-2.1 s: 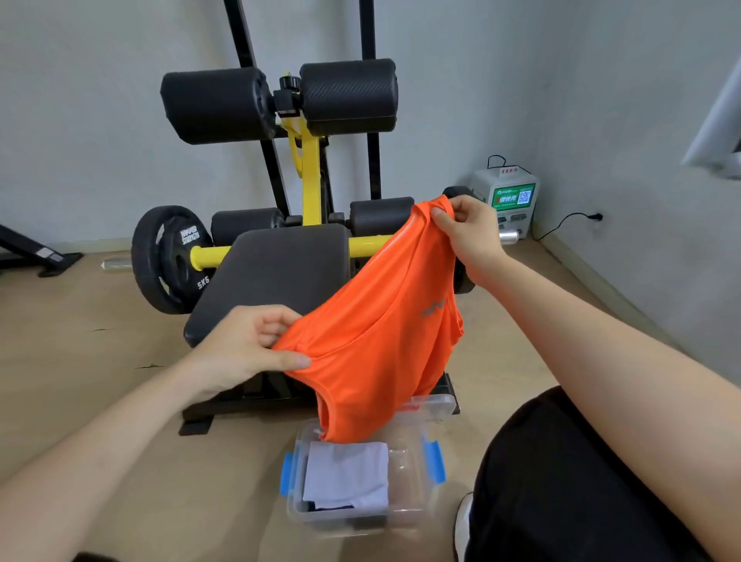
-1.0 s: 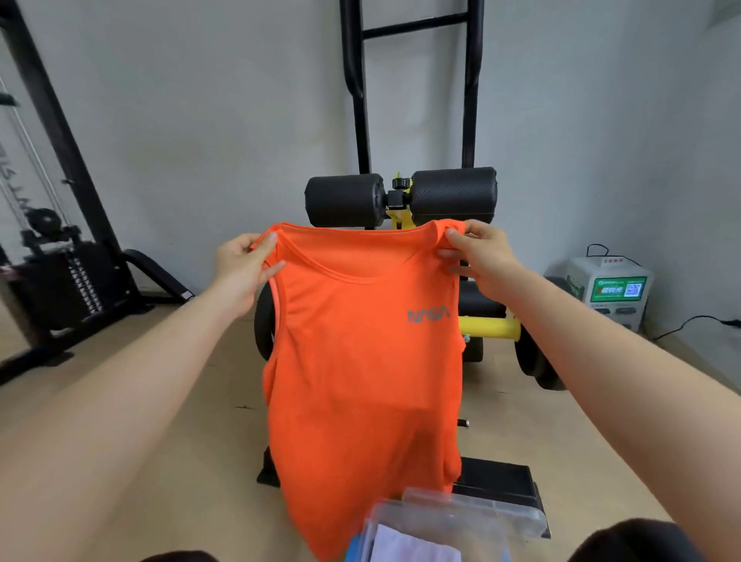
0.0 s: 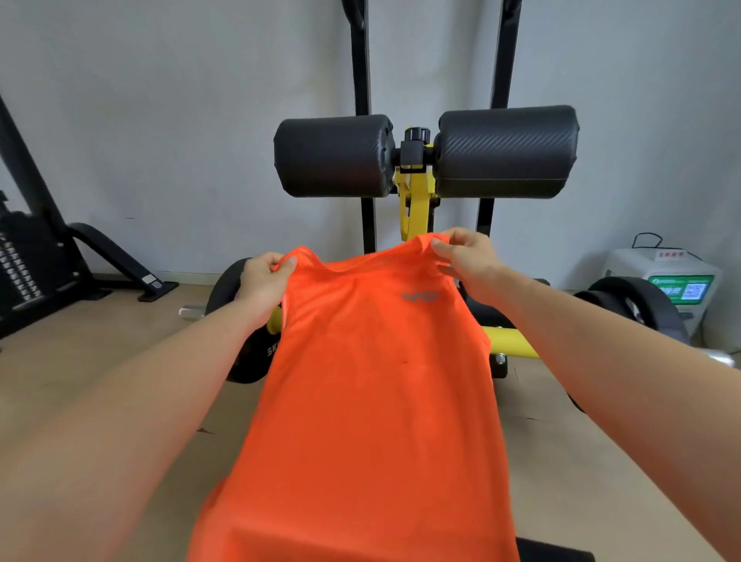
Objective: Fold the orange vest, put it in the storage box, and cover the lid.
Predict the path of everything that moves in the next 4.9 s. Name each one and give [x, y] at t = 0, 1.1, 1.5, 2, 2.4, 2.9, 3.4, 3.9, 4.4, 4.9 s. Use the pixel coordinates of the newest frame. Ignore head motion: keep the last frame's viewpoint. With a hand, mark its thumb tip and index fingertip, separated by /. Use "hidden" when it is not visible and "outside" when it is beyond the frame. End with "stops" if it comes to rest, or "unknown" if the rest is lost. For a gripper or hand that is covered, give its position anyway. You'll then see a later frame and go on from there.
orange vest: [370, 417] [379, 508] [392, 506] [441, 550] [428, 555] outside [396, 551] [413, 556] [405, 485] [404, 420]
left hand: [292, 257]/[291, 266] [331, 490]/[338, 463] outside/[412, 528] outside/[414, 538] outside [499, 543]/outside [474, 524]/[494, 543] outside [354, 478]/[354, 493] [397, 328]/[392, 329]
right hand: [433, 243]/[433, 247] [512, 422]/[505, 410] outside outside outside/[582, 497] outside/[574, 535] outside [588, 486]/[592, 519] [543, 411]/[545, 433] [546, 365]/[544, 376]

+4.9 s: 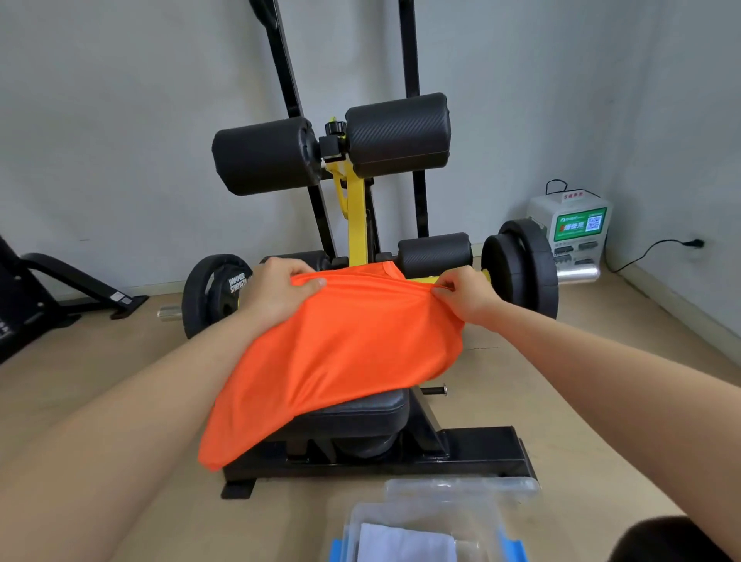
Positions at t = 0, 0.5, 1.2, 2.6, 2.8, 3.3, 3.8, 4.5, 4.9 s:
orange vest: [342, 342] [324, 343] [294, 351] [314, 343] [317, 340] [320, 327] [325, 330] [333, 349] [331, 313]
left hand: [324, 278]/[321, 280] [255, 343]/[257, 334] [242, 377]/[241, 379] [285, 417]/[279, 393] [280, 416]/[275, 402] [257, 366]/[259, 365] [256, 369]/[259, 375] [250, 325]/[254, 325] [256, 275]/[260, 274]
right hand: [437, 288]/[437, 297] [380, 314]/[378, 313] [291, 369]/[295, 344] [378, 390]/[373, 368] [395, 388]/[393, 371] [373, 378]/[376, 363] [412, 337]/[411, 345] [432, 313]/[419, 315] [420, 256]/[405, 256]

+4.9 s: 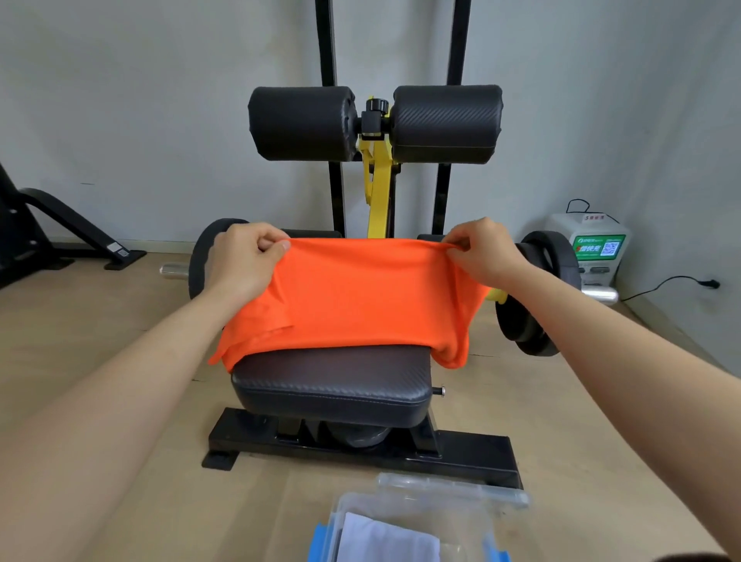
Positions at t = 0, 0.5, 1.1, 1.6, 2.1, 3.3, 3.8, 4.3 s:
orange vest: [357, 294] [353, 307] [361, 291] [372, 291] [371, 293] [317, 307] [319, 311] [313, 311]
left hand: [286, 241]/[290, 242] [284, 258]/[292, 252] [417, 326]/[413, 299] [418, 327]/[412, 301] [417, 324]/[414, 298] [230, 299]/[229, 299] [235, 348]/[241, 332] [195, 331]/[202, 332]
right hand: [457, 250]/[441, 247] [441, 275]/[435, 264] [463, 343]/[456, 325] [499, 308]/[497, 302] [487, 340]/[475, 294] [320, 330]/[316, 304] [310, 331]/[310, 307] [298, 339]/[303, 312]

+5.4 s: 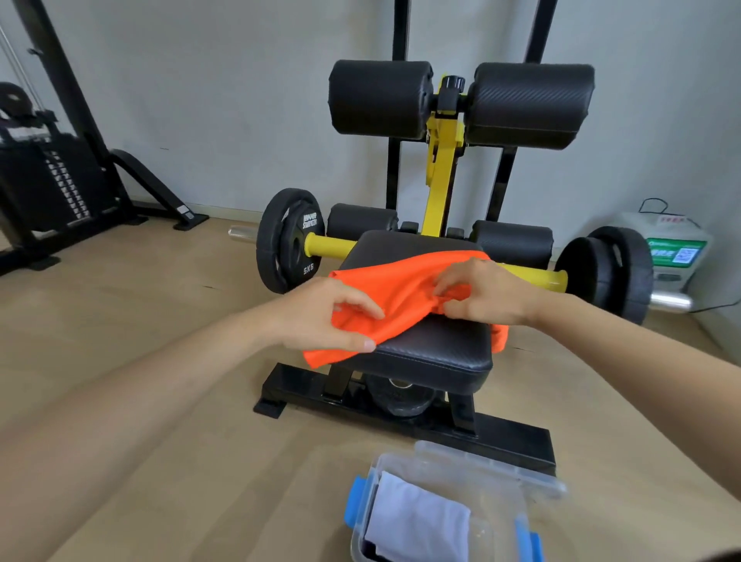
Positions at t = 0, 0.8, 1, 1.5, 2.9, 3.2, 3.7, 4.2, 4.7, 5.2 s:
orange vest: [403, 294] [413, 293] [416, 296] [409, 300] [414, 292] [426, 287] [432, 288] [431, 280] [441, 286] [452, 301]
left hand: [375, 345]/[385, 318] [316, 295]/[300, 281] [306, 297]/[301, 305] [327, 303]/[311, 282] [392, 258]/[396, 227] [434, 258]/[440, 227] [466, 295]/[476, 263] [462, 298]/[464, 292] [473, 324]/[473, 299] [455, 324]/[450, 317]
right hand: [441, 309]/[432, 302] [361, 307]/[360, 300] [365, 300]/[366, 293] [360, 362]/[345, 336] [463, 296]/[463, 268] [493, 312]/[493, 317] [500, 315]/[498, 310] [490, 274]/[492, 295] [501, 313]/[507, 311] [498, 308]/[498, 306]

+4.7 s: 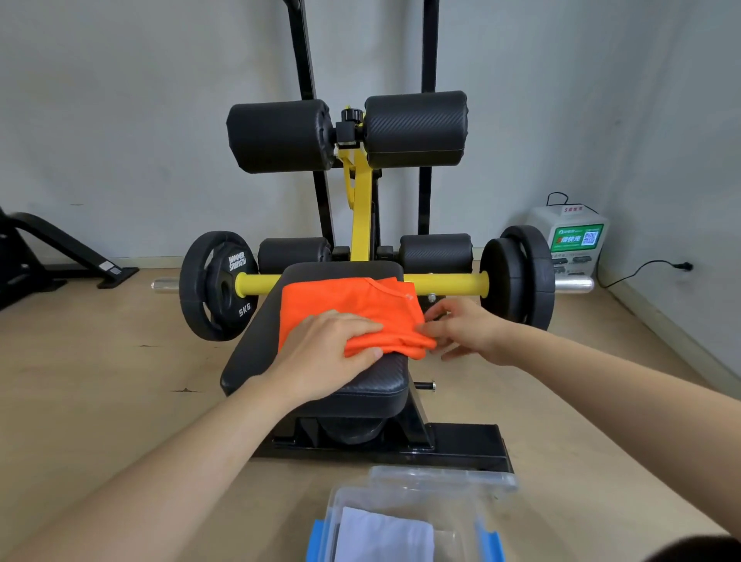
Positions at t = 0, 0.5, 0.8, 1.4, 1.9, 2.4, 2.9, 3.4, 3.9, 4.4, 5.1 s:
orange vest: [353, 313] [363, 327] [362, 333] [339, 336] [307, 349] [327, 348] [329, 351] [334, 361] [336, 366] [330, 371] [341, 427]
left hand: [383, 347]/[383, 322] [359, 353]/[364, 343] [364, 364]/[361, 335] [314, 359]/[308, 329] [265, 342]/[272, 312] [329, 353]/[324, 340] [324, 318]/[321, 313] [308, 358]/[322, 352] [318, 334]/[318, 333] [310, 345]/[296, 342] [315, 421]/[311, 393]
right hand: [414, 328]/[423, 325] [410, 324]/[410, 323] [411, 310]/[412, 301] [367, 305]/[355, 275] [320, 382]/[295, 324] [352, 374]/[351, 331] [355, 339]/[352, 320] [392, 352]/[361, 357] [355, 382]/[359, 376] [355, 380]/[379, 363] [388, 452]/[382, 415]

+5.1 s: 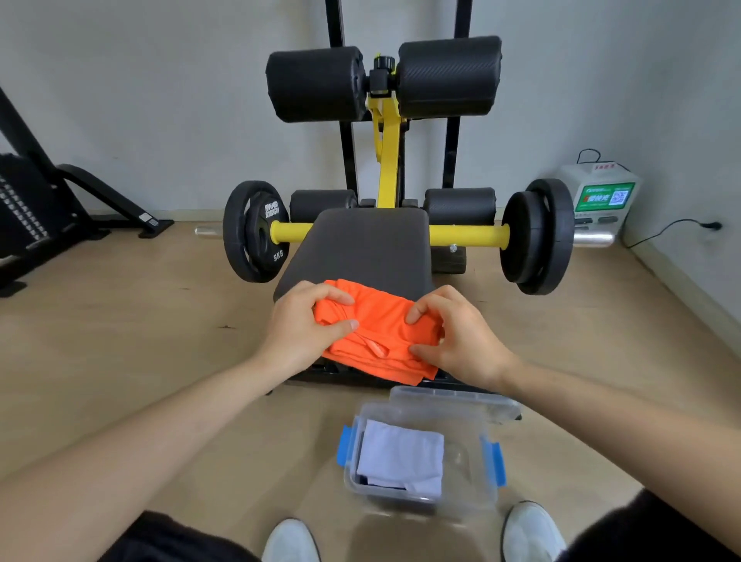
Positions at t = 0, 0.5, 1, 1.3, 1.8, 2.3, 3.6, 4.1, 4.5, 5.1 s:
orange vest: [376, 331] [404, 433] [405, 458] [408, 460] [406, 457] [410, 458] [412, 458] [404, 460] stops
clear plastic lid with blue handle: [453, 409] [453, 409] [453, 409] [453, 409] [453, 409] [453, 409] [449, 400] [431, 405] [415, 434] [419, 448]
left hand: [356, 326]/[352, 304] [379, 434]/[382, 413] [396, 468]/[394, 466] [418, 462]/[409, 472] [408, 462]/[403, 466] [415, 480]/[400, 470] [405, 466]/[401, 451] [366, 457]/[354, 440] [370, 462]/[345, 436] [372, 484]/[351, 438]
right hand: [414, 353]/[410, 324] [438, 438]/[425, 417] [431, 485]/[423, 472] [434, 465]/[436, 472] [425, 470]/[426, 453] [424, 469]/[431, 450] [461, 402]/[462, 393] [448, 426]/[451, 418] [429, 491]/[430, 477] [433, 504]/[430, 483]

